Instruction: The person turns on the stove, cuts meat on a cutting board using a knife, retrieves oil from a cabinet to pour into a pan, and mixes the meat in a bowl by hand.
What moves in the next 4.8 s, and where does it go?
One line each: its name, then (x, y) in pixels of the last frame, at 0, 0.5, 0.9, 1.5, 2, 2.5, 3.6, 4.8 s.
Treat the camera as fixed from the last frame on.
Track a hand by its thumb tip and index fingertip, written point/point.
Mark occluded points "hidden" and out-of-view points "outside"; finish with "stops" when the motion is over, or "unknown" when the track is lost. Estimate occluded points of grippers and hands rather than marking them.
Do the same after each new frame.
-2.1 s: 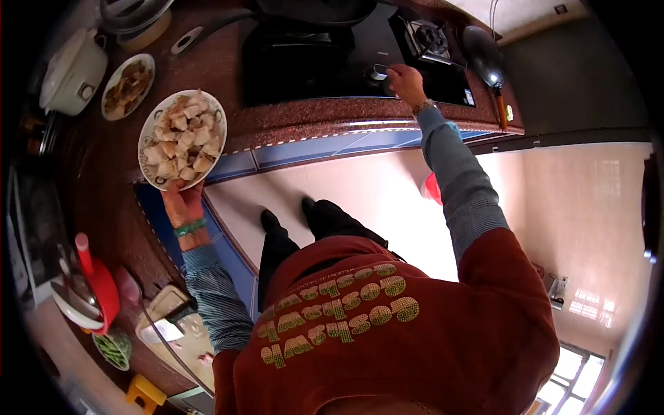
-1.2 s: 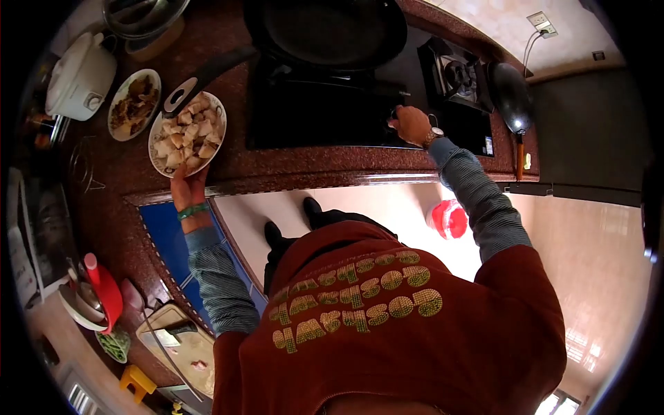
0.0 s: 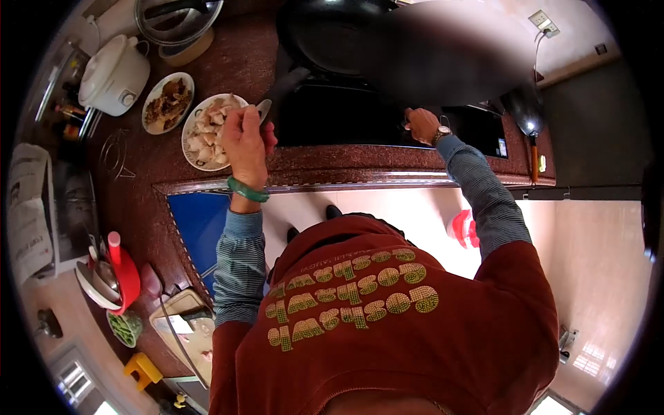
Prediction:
black wok with long handle: (342, 33) (342, 34) (356, 37) hidden hidden hidden hidden hidden
left hand: (252, 108)/(258, 112) (272, 122)/(277, 123) (312, 134)/(311, 136) (241, 142)/(236, 131) (222, 145)/(217, 137) (202, 164)/(198, 166) (219, 132)/(214, 122) (184, 141)/(190, 131)
right hand: (408, 126)/(411, 119) (407, 126)/(411, 119) (406, 124)/(409, 117) (406, 126)/(408, 118) (406, 124)/(411, 119) (409, 124)/(408, 115) (390, 237)/(391, 239) (405, 274)/(406, 277)

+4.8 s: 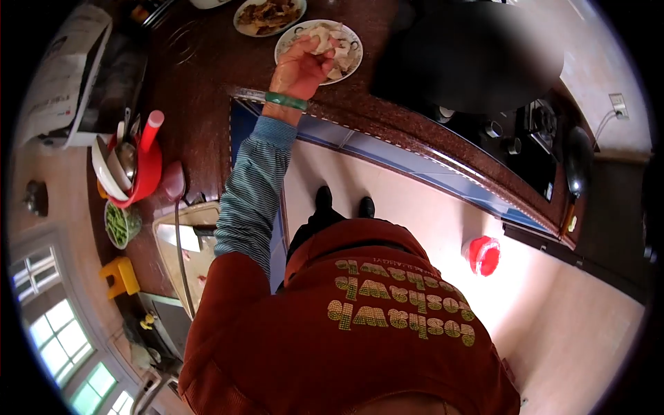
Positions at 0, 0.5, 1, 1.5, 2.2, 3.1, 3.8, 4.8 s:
long metal spatula: (177, 228) (177, 228) (177, 228) (191, 235) (412, 31) hidden hidden hidden
cleaver with black handle: (188, 237) (188, 237) (188, 237) (188, 237) (188, 237) (188, 237) (187, 234) (202, 296)
pale meat chunk: (324, 44) (272, 96) (215, 291) (200, 309) (203, 302) (201, 298) (200, 308) (204, 303)
left hand: (312, 38)/(321, 33) (261, 104)/(275, 87) (213, 298)/(202, 288) (203, 311)/(195, 309) (202, 309)/(195, 302) (205, 306)/(196, 302) (198, 307)/(197, 306) (207, 305)/(207, 307)
right hand: (425, 271)/(425, 274) (427, 220)/(429, 220) (334, 201)/(330, 199) (171, 264)/(178, 276) (391, 53)/(377, 62) (399, 144)/(388, 150) (198, 240)/(185, 229) (211, 299)/(205, 295)

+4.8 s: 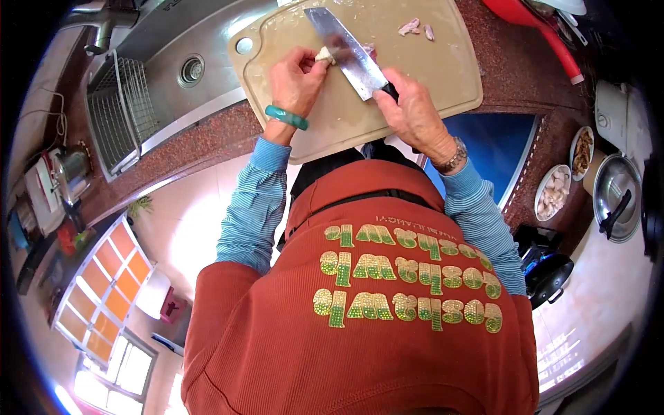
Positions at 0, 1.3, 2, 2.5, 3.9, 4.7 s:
cleaver with black handle: (355, 60) (333, 57) (398, 54) (466, 118) (505, 235) (509, 228)
left hand: (326, 61)/(316, 59) (320, 61)/(316, 54) (312, 57)/(313, 33) (343, 49)/(335, 46) (545, 219)/(553, 220) (569, 206)/(567, 211)
right hand: (380, 94)/(378, 79) (356, 97)/(361, 87) (411, 88)/(417, 82) (469, 166)/(477, 164) (495, 256)/(495, 254) (499, 249)/(496, 249)

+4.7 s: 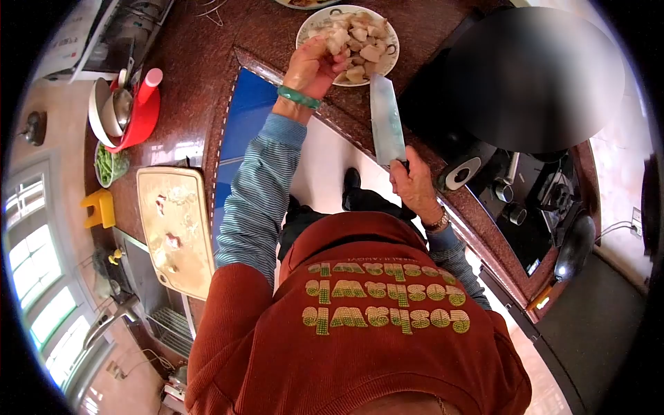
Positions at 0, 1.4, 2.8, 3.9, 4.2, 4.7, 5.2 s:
cleaver with black handle: (388, 128) (394, 126) (389, 123) (384, 124) (381, 125) (363, 122) (291, 142)
pale meat chunk: hidden hidden hidden (334, 47) (333, 46) (300, 63) (207, 126)
left hand: (324, 37)/(330, 41) (354, 34)/(362, 27) (298, 37)/(293, 33) (327, 60)/(327, 51) (329, 59)/(328, 49) (284, 60)/(295, 52) (201, 136)/(205, 132)
right hand: (394, 166)/(397, 167) (400, 159)/(400, 158) (394, 160)/(395, 161) (389, 161)/(392, 160) (389, 160)/(392, 166) (372, 159)/(374, 163) (310, 177)/(317, 177)

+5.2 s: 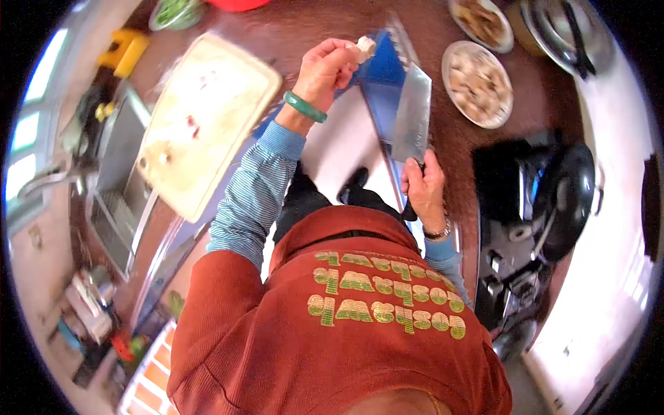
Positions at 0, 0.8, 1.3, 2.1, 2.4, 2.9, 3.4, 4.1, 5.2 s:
cleaver with black handle: (413, 122) (202, 122) (175, 113) (353, 99) (486, 142) (518, 119) (522, 99) (525, 104) hidden
pale meat chunk: (364, 48) (191, 115) (191, 114) (270, 64) (440, 59) (457, 56) (456, 45) hidden hidden
left hand: (350, 50)/(355, 51) (193, 120)/(187, 116) (196, 125)/(189, 121) (262, 72)/(269, 60) (436, 56)/(436, 51) (453, 57)/(452, 42) (455, 45)/(456, 36) (405, 38)/(397, 44) (205, 266)/(207, 267)
right hand: (409, 161)/(412, 165) (226, 138)/(228, 128) (200, 126)/(201, 122) (353, 135)/(359, 136) (462, 154)/(468, 152) (501, 128)/(516, 128) (507, 108)/(518, 107) (509, 112)/(518, 106) (243, 233)/(241, 231)

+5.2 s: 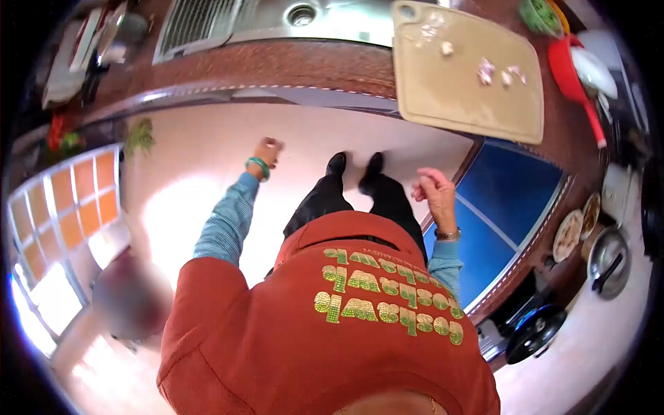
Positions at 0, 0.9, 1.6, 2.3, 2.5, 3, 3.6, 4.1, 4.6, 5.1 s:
metal-framed cabinet door: (332, 100) (325, 150) (322, 149) (312, 149) (336, 127) (317, 135) (302, 152) (296, 151) (324, 131) (365, 131)
gold bottle cap: hidden hidden (348, 59) (289, 107) (236, 134) (372, 61) stops
bottle of yellow cooking oil: hidden (325, 78) (325, 78) (325, 78) (325, 78) (325, 78) (325, 78) (305, 88) (189, 148) (265, 285)
left hand: (284, 144)/(276, 144) (274, 191)/(277, 175) (269, 185)/(273, 173) (268, 179)/(271, 167) (270, 177)/(274, 167) (265, 160)/(271, 158) (268, 179)/(267, 174) (265, 183)/(267, 173) (282, 181)/(277, 168) (301, 167)/(318, 160)
right hand: (424, 178)/(419, 173) (238, 125)/(236, 125) (330, 56)/(345, 61) (282, 112)/(281, 104) (233, 136)/(227, 126) (353, 66)/(360, 53) (315, 93)/(322, 77) (307, 89)/(314, 91) (182, 157)/(191, 159) (198, 361)/(208, 359)

